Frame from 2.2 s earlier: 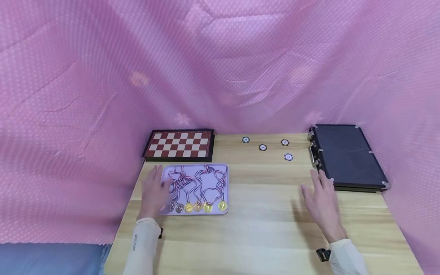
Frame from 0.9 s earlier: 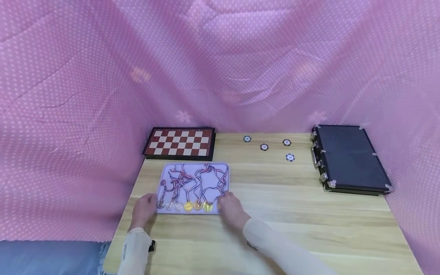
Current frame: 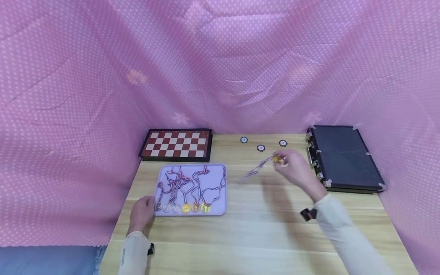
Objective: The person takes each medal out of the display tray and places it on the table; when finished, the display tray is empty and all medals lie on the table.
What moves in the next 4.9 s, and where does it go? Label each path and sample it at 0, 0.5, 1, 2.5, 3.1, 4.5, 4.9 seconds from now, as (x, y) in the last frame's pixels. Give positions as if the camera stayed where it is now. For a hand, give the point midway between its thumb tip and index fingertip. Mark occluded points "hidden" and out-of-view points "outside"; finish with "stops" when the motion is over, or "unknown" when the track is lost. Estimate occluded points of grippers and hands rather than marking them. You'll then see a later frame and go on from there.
gold medal with striped ribbon: (278, 159) (312, 197) (317, 212) stops
gold medal with striped ribbon: (206, 208) (206, 208) (206, 208) (203, 206) hidden (301, 159) (298, 199)
right hand: (269, 161) (304, 195) (310, 211) (200, 207) (205, 205) (293, 160) (291, 199)

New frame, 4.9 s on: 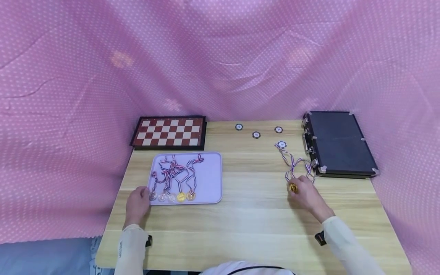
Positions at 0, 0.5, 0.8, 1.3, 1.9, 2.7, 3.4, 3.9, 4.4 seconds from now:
bronze medal with striped ribbon: (190, 196) (190, 196) (190, 196) (190, 196) (190, 196) (190, 195) (204, 184) (258, 145) (277, 140)
right hand: (285, 188) (291, 192) (291, 192) (282, 168) (202, 182) (187, 195) (199, 184) (250, 147) (270, 142)

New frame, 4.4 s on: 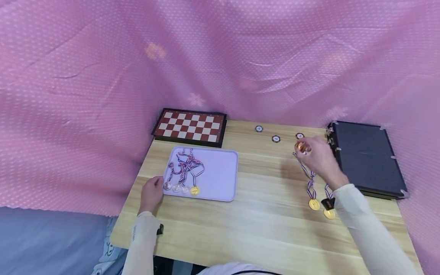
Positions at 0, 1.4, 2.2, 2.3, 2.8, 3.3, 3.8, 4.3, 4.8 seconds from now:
bronze medal with striped ribbon: (300, 147) (303, 196) stops
gold medal with striped ribbon: (195, 191) (195, 191) (195, 191) (195, 191) (194, 193) (208, 181) (223, 168) (240, 153) (281, 155)
right hand: (293, 147) (290, 187) (196, 184) (194, 185) (190, 192) (194, 190) (197, 190) (234, 156) (272, 157)

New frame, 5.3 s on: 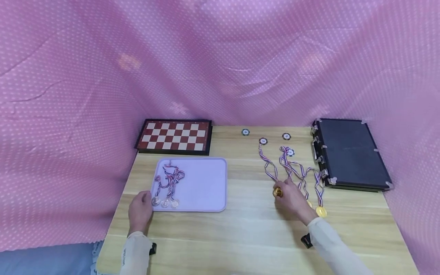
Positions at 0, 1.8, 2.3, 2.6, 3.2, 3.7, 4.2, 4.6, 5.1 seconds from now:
silver medal with striped ribbon: (175, 203) (173, 203) (186, 198) (195, 195) (212, 188) (241, 138) (259, 165) (261, 188) (261, 189)
right hand: (273, 193) (170, 201) (172, 202) (177, 197) (204, 190) (231, 139) (250, 165) (255, 188) (246, 184)

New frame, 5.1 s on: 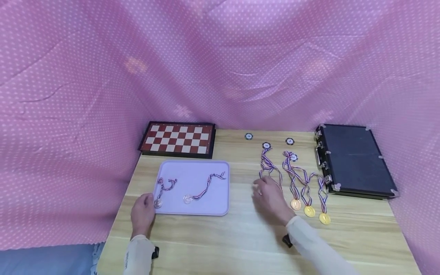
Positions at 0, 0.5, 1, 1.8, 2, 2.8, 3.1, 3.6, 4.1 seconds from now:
silver medal with striped ribbon: (188, 199) (188, 199) (189, 201) (192, 205) (204, 201) (248, 137) (251, 169) (254, 189) (256, 191)
right hand: (249, 188) (183, 196) (181, 200) (189, 206) (198, 204) (242, 142) (245, 170) (250, 190) (249, 190)

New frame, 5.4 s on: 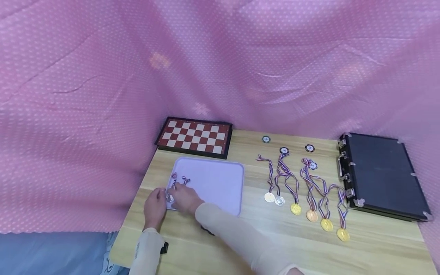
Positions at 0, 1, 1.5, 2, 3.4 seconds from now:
silver medal with striped ribbon: (170, 199) (193, 194) (234, 170) (263, 141) (253, 192)
right hand: (167, 198) (190, 194) (226, 169) (253, 143) (246, 192)

